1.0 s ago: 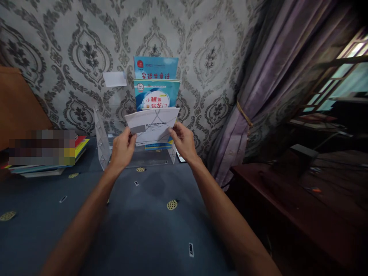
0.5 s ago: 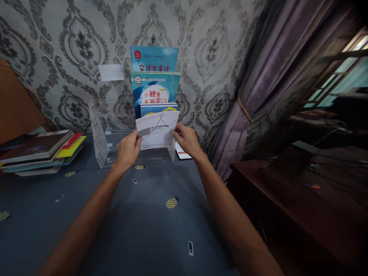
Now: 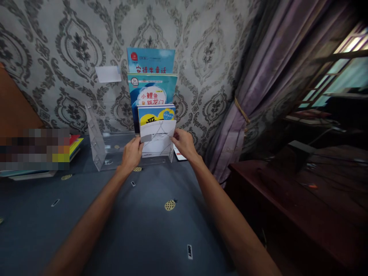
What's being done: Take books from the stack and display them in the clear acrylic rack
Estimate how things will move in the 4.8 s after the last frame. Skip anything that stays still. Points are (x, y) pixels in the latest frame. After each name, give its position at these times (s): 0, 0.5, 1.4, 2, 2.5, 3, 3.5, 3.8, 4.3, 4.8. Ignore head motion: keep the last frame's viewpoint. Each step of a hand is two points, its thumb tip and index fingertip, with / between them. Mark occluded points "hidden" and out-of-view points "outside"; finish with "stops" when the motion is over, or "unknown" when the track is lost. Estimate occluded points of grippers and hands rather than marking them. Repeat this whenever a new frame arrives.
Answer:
white booklet: (157, 139) (156, 141) (156, 142) (157, 145) (156, 149) (157, 154) stops
blue novel with brown back cover: (32, 147) (32, 147) (32, 147) (32, 147) (34, 149) (32, 151) (31, 160) (54, 202) (131, 226) (137, 232)
left hand: (142, 144)/(144, 143) (141, 144)/(142, 144) (141, 144)/(141, 145) (118, 153)/(118, 154) (52, 157)/(35, 149) (49, 157)/(40, 156) (48, 174)/(41, 179) (72, 214)/(71, 219) (169, 261)/(162, 245) (128, 193)/(138, 184)
right hand: (172, 138)/(171, 138) (173, 138)/(172, 134) (158, 143)/(153, 140) (155, 143)/(151, 140) (154, 152)/(151, 150) (155, 167)/(152, 166) (149, 184)/(145, 184) (147, 188)/(143, 188) (142, 187)/(136, 189) (141, 190)/(135, 184)

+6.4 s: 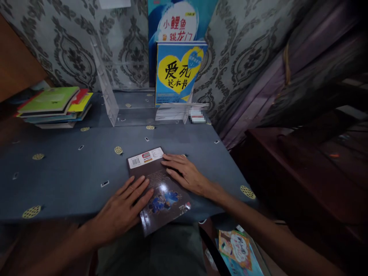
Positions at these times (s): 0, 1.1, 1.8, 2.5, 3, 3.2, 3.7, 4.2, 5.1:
blue novel with brown back cover: (158, 188) (139, 162) (138, 161) (140, 159) (141, 158) (141, 157) (142, 158) (145, 163) (172, 152)
left hand: (140, 206)/(155, 190) (140, 138)/(140, 137) (166, 153)/(160, 150) (129, 157)/(130, 151) (153, 188)/(153, 170) (152, 185)/(153, 171) (134, 160)/(135, 149) (133, 148)/(130, 143) (162, 134)/(161, 134)
right hand: (167, 169)/(159, 164) (158, 171)/(155, 176) (179, 135)/(172, 134) (164, 152)/(158, 150) (159, 148)/(153, 145) (156, 155)/(152, 149) (147, 195)/(148, 157) (153, 177)/(153, 155) (186, 143)/(183, 144)

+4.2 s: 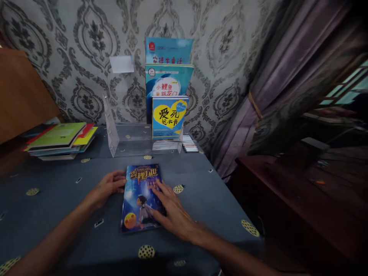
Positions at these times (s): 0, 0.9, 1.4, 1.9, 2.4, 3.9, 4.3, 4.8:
blue novel with brown back cover: (142, 195) (168, 184) (169, 147) (169, 118) (169, 128) (168, 135) stops
left hand: (131, 180)/(128, 173) (158, 166)/(157, 165) (160, 134)/(158, 133) (158, 113)/(159, 110) (158, 121)/(158, 116) (159, 130)/(155, 129) (158, 130)/(154, 128) (155, 129)/(153, 129)
right hand: (149, 212)/(149, 187) (180, 175)/(178, 175) (180, 142)/(178, 141) (181, 119)/(180, 116) (180, 129)/(180, 128) (182, 131)/(181, 126) stops

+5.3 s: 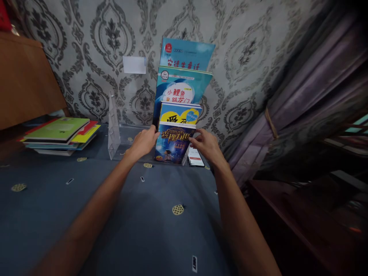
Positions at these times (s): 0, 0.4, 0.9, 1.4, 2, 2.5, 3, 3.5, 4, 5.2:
green book with girl on cover: (57, 129) (57, 129) (57, 129) (57, 129) (57, 129) (57, 129) (60, 128) (60, 128) (60, 129) (63, 160)
left hand: (158, 133)/(156, 134) (159, 134)/(156, 134) (160, 134)/(156, 133) (161, 134)/(156, 131) (160, 133)/(154, 131) (135, 133)/(131, 138) (73, 139)/(62, 130) (64, 140)/(60, 137) (59, 138)/(62, 141) (61, 153)/(51, 153)
right hand: (189, 138)/(190, 131) (189, 138)/(191, 130) (190, 137)/(193, 129) (192, 136)/(196, 126) (191, 131)/(197, 116) (178, 137)/(176, 134) (173, 140)/(171, 139) (173, 149)/(170, 147) (171, 164)/(167, 162) (163, 185)/(157, 186)

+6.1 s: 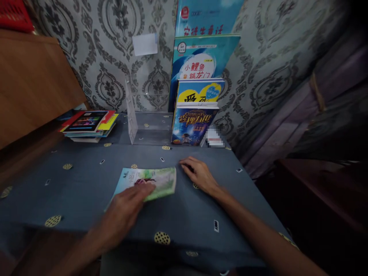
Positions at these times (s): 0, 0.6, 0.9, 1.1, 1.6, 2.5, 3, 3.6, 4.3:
green book with girl on cover: (144, 185) (155, 183) (146, 178) (147, 179) (147, 179) (142, 172) (141, 174) (144, 172) (140, 176)
left hand: (139, 200)/(155, 184) (131, 187)/(157, 188) (134, 175)/(146, 169) (144, 173)/(148, 165) (154, 175)/(159, 167) (149, 190)/(138, 199) (156, 184)/(157, 173) (155, 177)/(152, 180) (122, 173)/(125, 166)
right hand: (183, 165)/(177, 165) (172, 179)/(166, 179) (160, 195)/(157, 197) (158, 183)/(152, 181) (160, 161)/(154, 157) (164, 175)/(164, 181) (160, 161)/(153, 159) (169, 161)/(162, 166) (165, 178)/(161, 172)

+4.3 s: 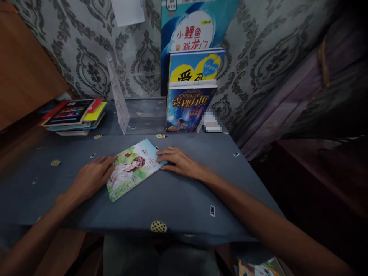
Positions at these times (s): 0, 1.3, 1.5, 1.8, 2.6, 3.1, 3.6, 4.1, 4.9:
green book with girl on cover: (133, 168) (141, 166) (141, 166) (141, 165) (160, 137) (167, 132) (187, 109) (195, 96) (189, 112)
left hand: (115, 165)/(118, 158) (139, 182)/(145, 174) (133, 164)/(133, 153) (129, 153)/(125, 145) (144, 128)/(146, 122) (158, 142)/(155, 139) (172, 114)/(170, 110) (177, 103)/(176, 97) (173, 116)/(166, 115)
right hand: (161, 167)/(156, 162) (144, 197)/(142, 166) (142, 196)/(145, 162) (144, 195)/(147, 161) (183, 136)/(176, 135) (190, 135)/(185, 136) (209, 113)/(205, 117) (216, 97)/(213, 100) (206, 112)/(205, 111)

